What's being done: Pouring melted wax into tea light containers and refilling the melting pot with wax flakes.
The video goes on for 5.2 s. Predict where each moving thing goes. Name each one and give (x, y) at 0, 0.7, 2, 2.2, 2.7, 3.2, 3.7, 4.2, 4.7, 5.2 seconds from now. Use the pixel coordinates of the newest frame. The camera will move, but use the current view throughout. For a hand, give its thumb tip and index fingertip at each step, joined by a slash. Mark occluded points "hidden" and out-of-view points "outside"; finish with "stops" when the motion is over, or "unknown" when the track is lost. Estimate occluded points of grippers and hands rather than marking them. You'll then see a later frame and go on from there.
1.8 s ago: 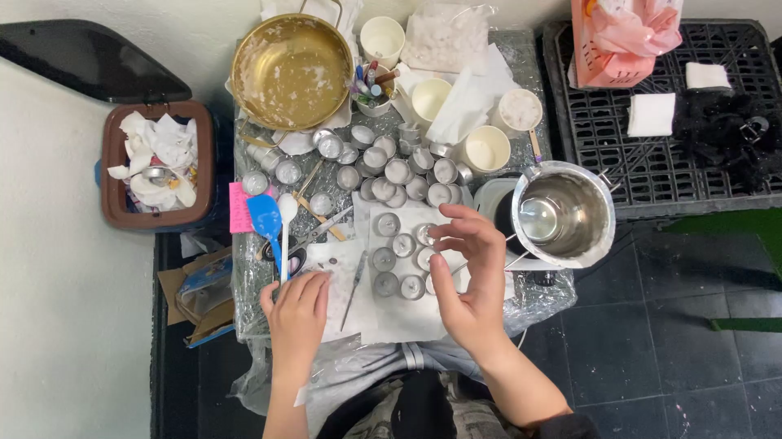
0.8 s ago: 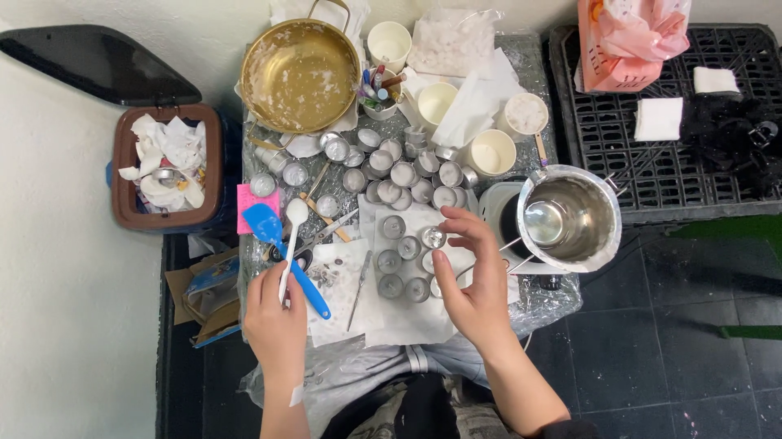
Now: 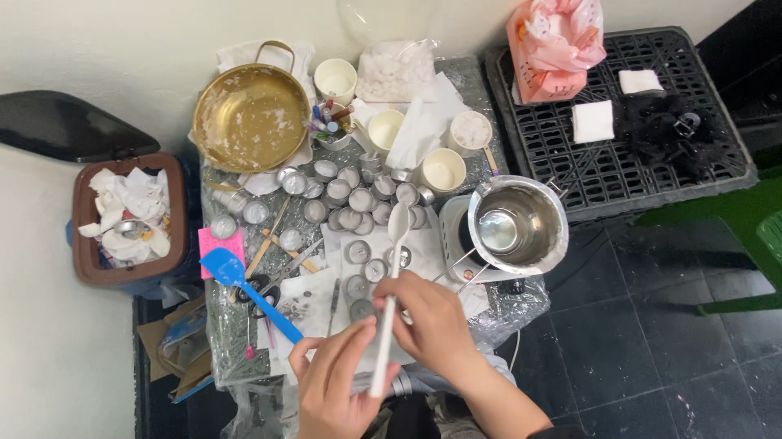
long white plastic spoon: (391, 296) (586, 272) (462, 271) (428, 277) (470, 261) (471, 267) (464, 273) (455, 269) (405, 283) (419, 266)
steel melting pot with wire handle: (517, 226) (517, 226) (398, 261) (366, 276) (329, 277) (308, 284) (316, 279) (334, 275) (349, 280) (317, 276)
left hand: (394, 360)/(365, 326) (434, 348)/(431, 311) (392, 358)/(403, 349) (368, 369)/(380, 362) (340, 367)/(351, 358) (327, 372)/(338, 363) (336, 367)/(346, 358) (351, 365)/(357, 354) (354, 370)/(362, 355) (336, 363)/(346, 352)
right hand: (378, 312)/(378, 297) (601, 276)/(592, 268) (491, 265)/(492, 263) (463, 267)/(461, 264) (503, 260)/(500, 256) (493, 270)/(496, 264) (479, 281)/(481, 272) (490, 272)/(490, 266) (433, 278)/(429, 277) (456, 260)/(450, 259)

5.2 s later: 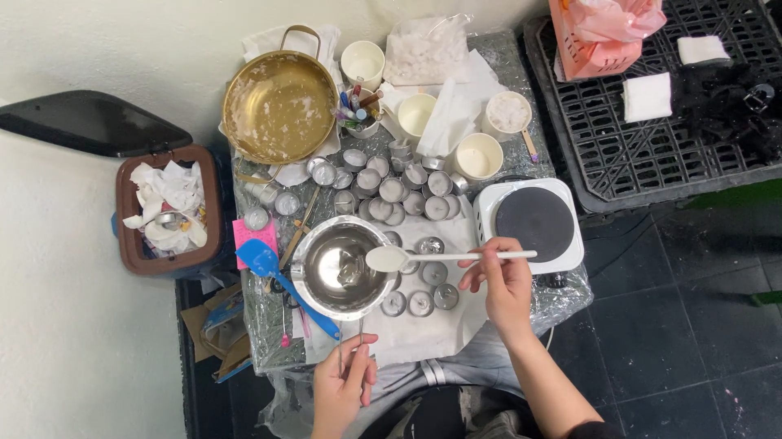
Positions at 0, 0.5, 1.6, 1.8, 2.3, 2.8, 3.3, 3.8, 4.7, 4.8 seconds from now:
long white plastic spoon: (450, 257) (462, 244) (474, 244) (490, 244) (501, 266) (503, 271) (467, 276) (445, 280) (474, 271) (475, 273)
steel melting pot with wire handle: (345, 267) (318, 270) (318, 272) (318, 272) (325, 270) (329, 270) (363, 274) (380, 278) (337, 268) (337, 268)
left hand: (365, 351)/(374, 339) (347, 349)/(359, 337) (348, 352)/(359, 340) (348, 352)/(359, 340) (353, 350)/(363, 340) (356, 352)/(366, 341) (373, 362)/(381, 349) (380, 363)/(387, 351) (356, 349)/(364, 339) (355, 349)/(363, 339)
right hand: (490, 252)/(483, 250) (495, 244)/(492, 242) (510, 243)/(507, 241) (535, 244)/(528, 244) (531, 273)/(530, 269) (523, 282)/(525, 278) (503, 281)/(502, 275) (472, 281)/(468, 278) (509, 273)/(505, 268) (506, 277)/(503, 273)

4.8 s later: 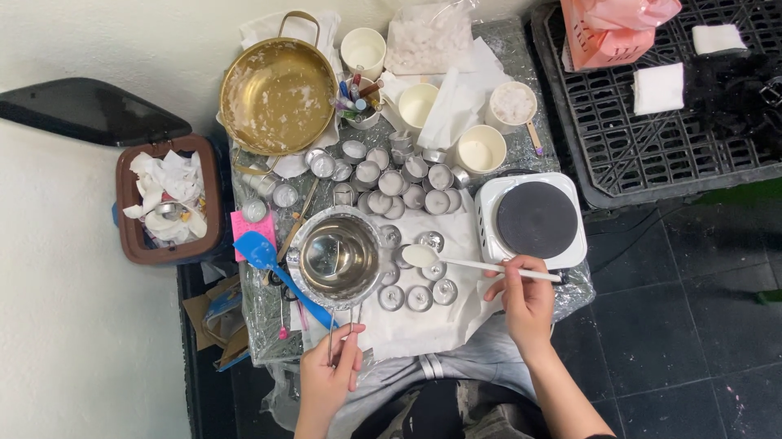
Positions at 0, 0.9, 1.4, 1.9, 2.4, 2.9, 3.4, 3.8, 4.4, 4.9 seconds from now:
long white plastic spoon: (479, 265) (477, 267) (452, 289) (459, 280) (438, 272) (459, 278) (502, 276) (508, 278) (513, 280) (521, 298)
steel melting pot with wire handle: (337, 257) (330, 258) (325, 260) (325, 260) (367, 267) (385, 266) (370, 259) (354, 257) stops
left hand: (355, 339)/(363, 329) (351, 341)/(359, 329) (347, 341)/(355, 329) (345, 341)/(352, 331) (367, 350)/(372, 337) (380, 350)/(386, 337) (376, 344)/(383, 333) (365, 341)/(371, 331) stops
right hand: (510, 270)/(508, 265) (514, 269)/(509, 265) (476, 297)/(474, 294) (485, 290)/(485, 284) (464, 282)/(462, 276) (497, 275)/(486, 274) (542, 279)/(532, 276) (545, 285)/(536, 280) (549, 285)/(541, 280) (558, 303)/(549, 299)

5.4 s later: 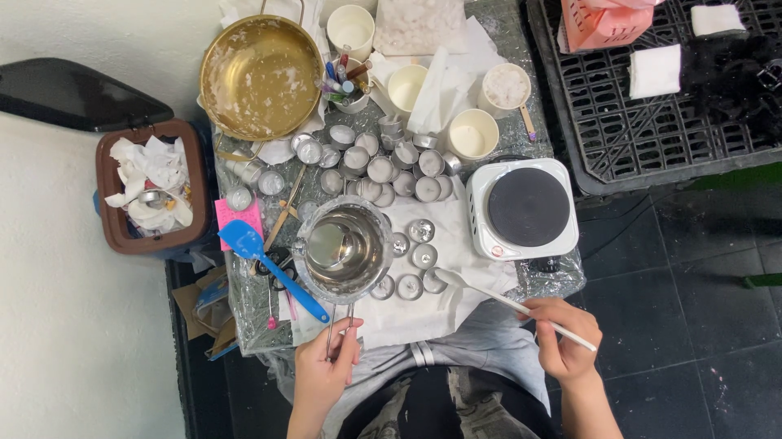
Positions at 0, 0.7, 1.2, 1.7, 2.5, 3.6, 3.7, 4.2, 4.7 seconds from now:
long white plastic spoon: (513, 305) (501, 275) (442, 272) (472, 276) (491, 294) (466, 273) (455, 272) (432, 269) (435, 274)
steel melting pot with wire handle: (342, 250) (355, 250) (379, 263) (364, 258) (344, 258) (359, 261) (363, 262) (366, 265) (353, 266)
left hand: (355, 335)/(361, 322) (361, 338)/(366, 324) (370, 351)/(369, 336) (357, 348)/(359, 333) (342, 347)/(345, 332) (352, 347)/(350, 333) (353, 347)/(352, 334) (354, 350)/(352, 339) (344, 350)/(339, 336)
right hand: (538, 315)/(534, 312) (542, 276)/(534, 273) (474, 273)/(467, 272) (513, 275)/(503, 275) (522, 301)/(512, 297) (504, 280)/(496, 275) (488, 281)/(482, 275) (459, 279)/(452, 277) (473, 271)/(461, 270)

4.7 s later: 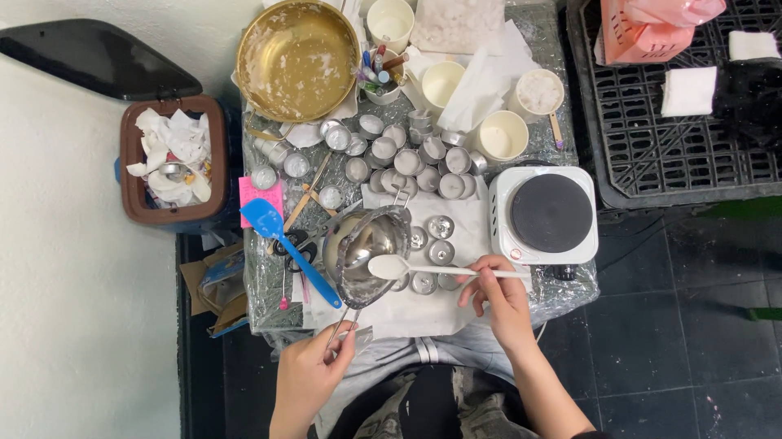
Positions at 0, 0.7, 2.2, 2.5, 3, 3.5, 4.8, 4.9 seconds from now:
long white plastic spoon: (448, 271) (465, 292) (459, 274) (456, 276) (472, 278) (499, 300) (472, 268) (472, 273)
steel melting pot with wire handle: (368, 255) (341, 250) (377, 256) (389, 260) (391, 260) (368, 251) (402, 255) (406, 253)
left hand: (352, 337)/(348, 323) (336, 331)/(331, 318) (356, 338)/(353, 323) (364, 340)/(361, 326) (365, 339)/(363, 326) (352, 333)/(347, 319) (374, 336)/(372, 323) (377, 334)/(375, 321)
right hand: (486, 271)/(474, 270) (492, 303)/(486, 298) (487, 286)/(479, 283) (477, 291)/(471, 288) (510, 281)/(499, 281) (532, 313)/(521, 310) (496, 285)/(489, 283) (499, 288)/(490, 285)

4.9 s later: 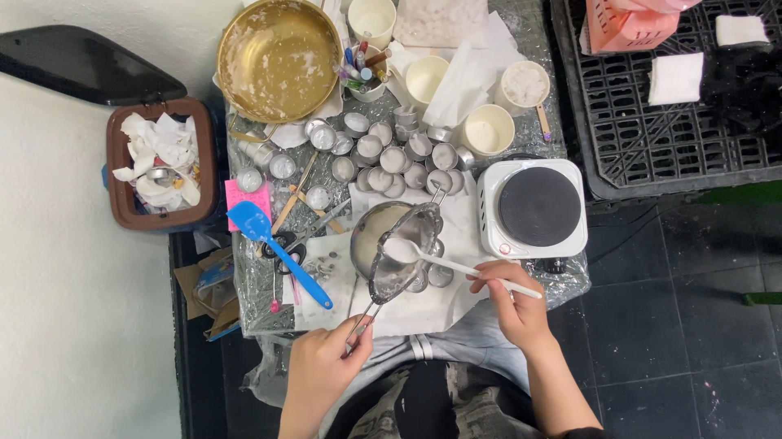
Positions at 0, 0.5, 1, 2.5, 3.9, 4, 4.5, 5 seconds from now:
long white plastic spoon: (461, 268) (502, 280) (513, 312) (459, 268) (448, 269) (444, 275) (465, 257) (448, 276)
steel melting pot with wire handle: (395, 250) (383, 248) (346, 247) (388, 248) (385, 250) (385, 249) (323, 237) (317, 237)
left hand: (368, 332)/(366, 319) (359, 332)/(355, 318) (334, 331)/(329, 316) (361, 328)/(359, 315) (361, 331)/(355, 319) (363, 331)/(358, 321) (327, 321)/(320, 310) (323, 324)/(316, 313)
right hand: (487, 282)/(478, 279) (542, 285)/(529, 283) (546, 330)/(539, 325) (499, 274)/(486, 274) (475, 282)/(466, 281) (470, 286)/(461, 285) (501, 272)/(493, 266) (472, 294)/(466, 291)

